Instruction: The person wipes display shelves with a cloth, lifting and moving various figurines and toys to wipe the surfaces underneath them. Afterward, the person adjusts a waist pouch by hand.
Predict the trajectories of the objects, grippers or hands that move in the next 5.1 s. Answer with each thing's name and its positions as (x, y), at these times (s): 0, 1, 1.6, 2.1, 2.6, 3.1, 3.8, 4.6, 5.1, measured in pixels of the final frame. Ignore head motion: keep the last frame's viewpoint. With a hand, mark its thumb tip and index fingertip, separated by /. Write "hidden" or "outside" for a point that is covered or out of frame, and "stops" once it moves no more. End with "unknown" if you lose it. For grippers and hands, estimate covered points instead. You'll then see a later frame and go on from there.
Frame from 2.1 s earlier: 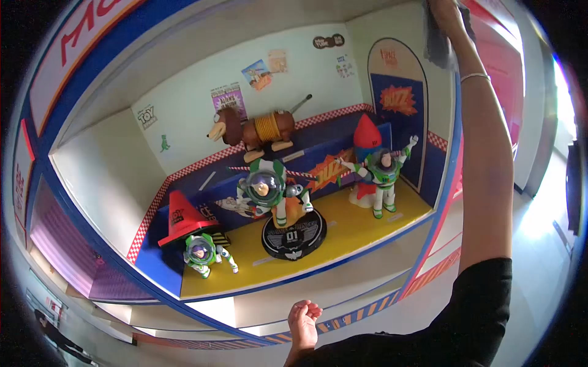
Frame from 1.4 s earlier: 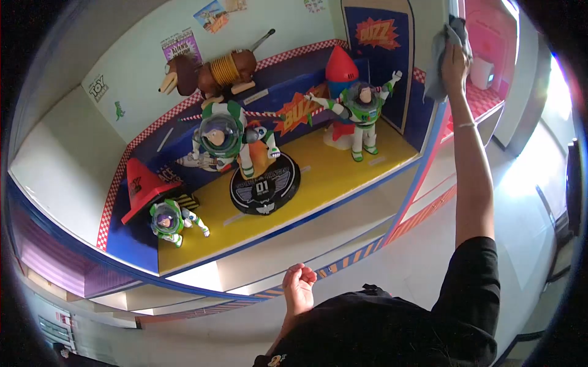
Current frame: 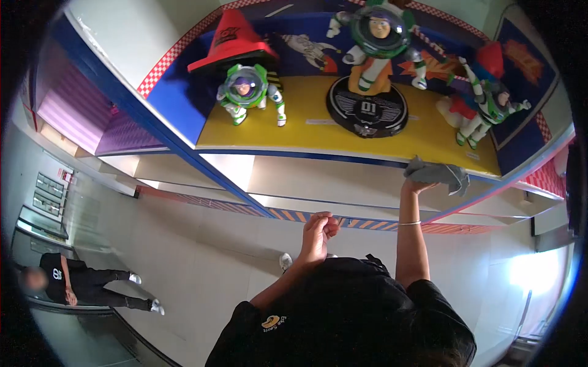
gray cleaning cloth: (437, 174) (245, 159) (181, 165) (199, 169) (235, 191) (235, 229) (236, 222) (209, 241) (175, 156)
left hand: (325, 219)/(329, 214) (219, 167)/(224, 155) (170, 164)/(175, 160) (184, 185)/(189, 181) (182, 246)/(188, 244) (219, 245)/(220, 242) (228, 220)/(240, 219) (194, 249)/(209, 229) (182, 130)/(183, 117)
right hand: (427, 158)/(438, 160) (229, 162)/(227, 160) (180, 176)/(172, 164) (196, 171)/(193, 163) (234, 194)/(234, 190) (243, 227)/(245, 227) (233, 237)/(235, 236) (236, 282)/(239, 274) (217, 223)/(211, 211)

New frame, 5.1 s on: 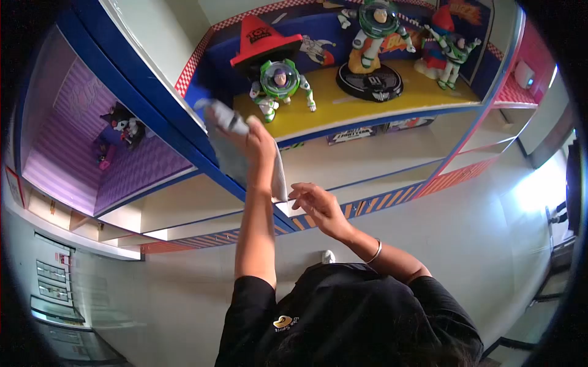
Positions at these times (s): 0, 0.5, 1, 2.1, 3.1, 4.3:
gray cleaning cloth: (234, 147) (255, 144) (252, 134) (295, 114) (336, 150) (321, 108)
Buzz Lightyear figure with red traffic cone: (275, 68) (275, 68) (272, 68) (292, 24) (272, 64) (274, 65)
left hand: (247, 112)/(234, 108) (255, 125)/(252, 118) (259, 111)/(257, 99) (325, 97)/(324, 86) (333, 154)/(335, 143) (335, 82)/(331, 78)
right hand: (301, 201)/(293, 190) (310, 92)/(313, 74) (298, 92)/(292, 76) (316, 46)/(312, 33) (297, 87)/(295, 75) (383, 118)/(379, 101)

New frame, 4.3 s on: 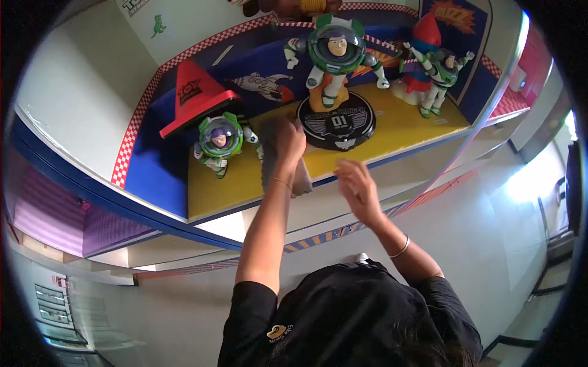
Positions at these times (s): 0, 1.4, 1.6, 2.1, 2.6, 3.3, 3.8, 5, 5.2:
gray cleaning cloth: (280, 156) (290, 148) (311, 156) (372, 161) (388, 171) (390, 191) (396, 182) (386, 184) (386, 179)
Buzz Lightyear figure on round black base: (334, 81) (354, 52) (357, 49) (360, 49) (343, 63) (336, 78) (334, 79) stops
left hand: (295, 123)/(290, 117) (303, 122)/(292, 106) (327, 120)/(312, 103) (385, 126)/(382, 113) (412, 177)/(417, 171) (378, 195)/(390, 180) (388, 187)/(397, 177) (378, 194)/(387, 185) (381, 189)/(386, 177)
right hand: (342, 182)/(338, 164) (337, 48)/(345, 31) (344, 35)/(348, 25) (344, 32)/(347, 21) (329, 59)/(332, 44) (325, 80)/(333, 66) (323, 80)/(332, 65) stops

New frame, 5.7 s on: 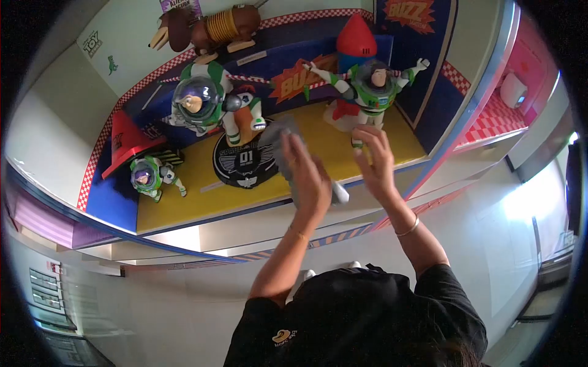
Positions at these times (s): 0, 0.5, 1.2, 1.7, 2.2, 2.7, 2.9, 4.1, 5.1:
gray cleaning cloth: (292, 156) (319, 165) (327, 154) (364, 146) (380, 173) (362, 220) (353, 218) (361, 210) (360, 239)
Buzz Lightyear figure with rocket: (369, 87) (369, 85) (385, 81) (413, 57) (401, 56) (366, 81) (362, 84) (357, 87) (355, 88)
left hand: (312, 160)/(298, 137) (319, 136)/(316, 120) (336, 126)/(334, 109) (388, 116)/(378, 90) (403, 173)/(410, 167) (357, 221)/(366, 206) (343, 222)/(351, 207) (350, 216)/(353, 200) (349, 243)/(347, 227)
right hand: (353, 152)/(355, 132) (357, 111)/(380, 93) (375, 103)/(399, 89) (398, 79)/(425, 61) (389, 81)/(409, 67) (354, 102)/(378, 87) (348, 106)/(374, 90) (346, 113)/(371, 96) (344, 114)/(372, 97)

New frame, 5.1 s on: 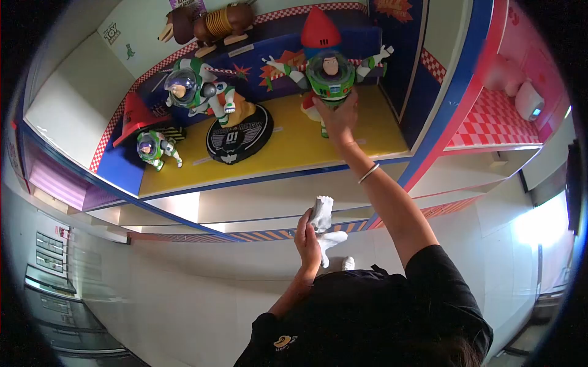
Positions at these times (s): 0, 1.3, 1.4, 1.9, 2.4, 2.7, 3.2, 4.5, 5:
gray cleaning cloth: (323, 225) (316, 252) (322, 251) (419, 233) (492, 160) (447, 141) (452, 132) (485, 123) (501, 128)
left hand: (311, 227)/(312, 211) (308, 254)/(303, 237) (316, 253)/(308, 234) (425, 221)/(414, 200) (493, 136)/(490, 119) (449, 115)/(437, 105) (440, 106)/(430, 98) (470, 89)/(469, 83) (498, 104)/(497, 98)
right hand: (316, 101)/(348, 86) (335, 121)/(356, 100) (355, 192)/(370, 168) (424, 248)/(417, 240) (498, 185)/(497, 172) (499, 159)/(504, 145) (473, 149)/(472, 140) (483, 116)/(482, 112) (501, 122)/(500, 116)

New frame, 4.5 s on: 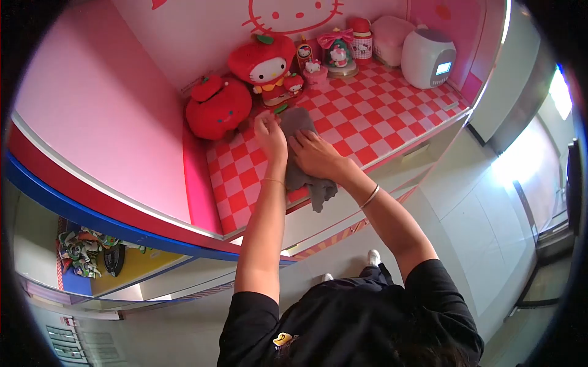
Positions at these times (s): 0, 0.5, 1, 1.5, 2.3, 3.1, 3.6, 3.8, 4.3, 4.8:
gray cleaning cloth: (305, 158) (359, 138) (366, 106) (381, 106) (424, 116) (427, 123) (382, 130) (380, 104) (370, 93) (371, 89)
left hand: (273, 119)/(271, 110) (323, 115)/(323, 105) (386, 129)/(381, 106) (385, 128)/(379, 105) (387, 129)/(380, 110) (390, 128)/(381, 108) (390, 126)/(378, 105) (390, 129)/(381, 108) (389, 132)/(383, 111) (397, 121)/(388, 98)
right hand: (296, 152)/(297, 145) (355, 130)/(354, 118) (361, 102)/(364, 87) (373, 104)/(381, 94) (422, 107)/(428, 99) (429, 120)/(430, 112) (376, 124)/(371, 114) (379, 102)/(377, 99) (363, 78)/(367, 70) (365, 75)/(369, 68)

